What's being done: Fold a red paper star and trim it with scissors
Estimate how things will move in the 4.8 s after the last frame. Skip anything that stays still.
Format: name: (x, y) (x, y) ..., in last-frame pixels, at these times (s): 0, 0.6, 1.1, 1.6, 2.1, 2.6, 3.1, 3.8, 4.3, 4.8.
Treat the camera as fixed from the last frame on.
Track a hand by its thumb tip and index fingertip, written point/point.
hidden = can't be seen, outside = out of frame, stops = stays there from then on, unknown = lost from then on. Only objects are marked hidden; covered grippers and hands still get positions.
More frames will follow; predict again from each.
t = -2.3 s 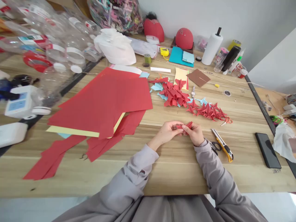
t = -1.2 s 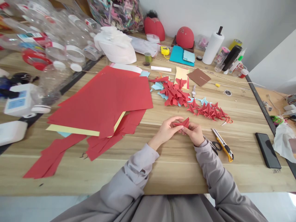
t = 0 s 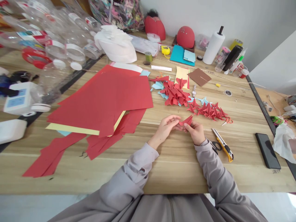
left hand: (180, 121)/(181, 119) (182, 122)/(180, 120) (182, 122)/(180, 118) (184, 125)/(181, 121) (184, 126)/(183, 121) (183, 125)/(183, 118) (182, 123)/(184, 121) (182, 124)/(183, 121) (184, 128)/(183, 123) (183, 124)/(182, 122)

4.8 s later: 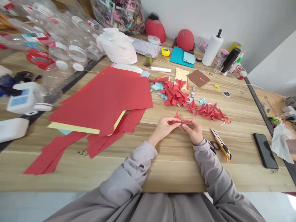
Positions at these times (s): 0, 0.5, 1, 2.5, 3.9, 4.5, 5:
black-handled scissors: (213, 145) (213, 145) (213, 145) (213, 145) (213, 145) (216, 145) (221, 140)
left hand: (181, 124)/(181, 122) (181, 123)/(181, 123) (180, 122)/(179, 114) (181, 122)/(179, 118) (184, 125)/(181, 122) stops
right hand: (182, 125)/(183, 121) (184, 123)/(183, 123) (183, 124)/(185, 120) (179, 128)/(185, 132) (210, 134)/(210, 131) (212, 143)/(214, 141) (219, 141)/(222, 138)

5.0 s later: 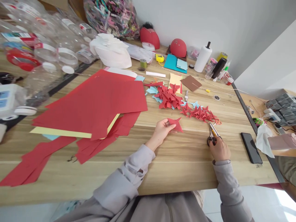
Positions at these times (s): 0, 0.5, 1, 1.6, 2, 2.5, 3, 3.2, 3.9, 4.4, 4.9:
red paper star: (176, 125) (176, 124) (176, 125) (182, 130) (182, 130) (182, 131) (181, 128) (172, 120) (176, 122) stops
black-handled scissors: (211, 138) (196, 142) (175, 141) (176, 132) (183, 127) (183, 126) (178, 127) (172, 132) (166, 135) stops
left hand: (178, 125)/(175, 124) (178, 125)/(175, 123) (178, 126)/(176, 122) (183, 132)/(182, 126) (183, 132)/(180, 126) (183, 131)/(179, 129) (182, 129)/(179, 129) (173, 120)/(172, 121) (175, 123)/(175, 122) stops
right hand: (211, 141)/(213, 138) (197, 147)/(197, 139) (195, 149)/(184, 144) (181, 140)/(185, 132) (182, 138)/(188, 132) (182, 137)/(187, 133) (180, 137)/(184, 134) (176, 143)/(179, 139) (174, 146)/(175, 145) stops

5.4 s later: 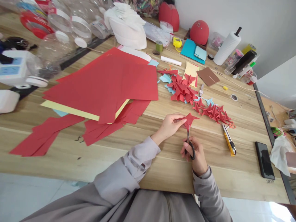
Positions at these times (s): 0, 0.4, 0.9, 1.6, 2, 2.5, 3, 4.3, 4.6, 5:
black-handled scissors: (188, 142) (188, 141) (188, 141) (187, 141) (187, 141) (187, 141) (187, 142) (219, 142) (220, 143) (222, 145)
right hand: (184, 143)/(184, 142) (183, 143)/(184, 142) (183, 143)/(184, 142) (182, 143)/(184, 143) (182, 143)/(184, 142) (181, 144)/(183, 142) (181, 144)/(183, 142) (222, 148)/(220, 144) (211, 139)/(214, 132) (199, 124)/(202, 115)

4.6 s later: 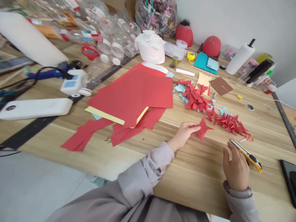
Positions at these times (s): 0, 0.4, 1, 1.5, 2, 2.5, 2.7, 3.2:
left hand: (203, 129)/(203, 128) (204, 130)/(204, 130) (203, 128)/(202, 124) (203, 130)/(201, 128) (204, 129)/(201, 129) (203, 129)/(201, 125) (202, 127)/(199, 121) (202, 129)/(203, 126)
right hand: (225, 151)/(228, 143) (212, 134)/(215, 125) (210, 134)/(209, 130) (204, 132)/(206, 126) (204, 132)/(210, 124) (202, 132)/(207, 121) stops

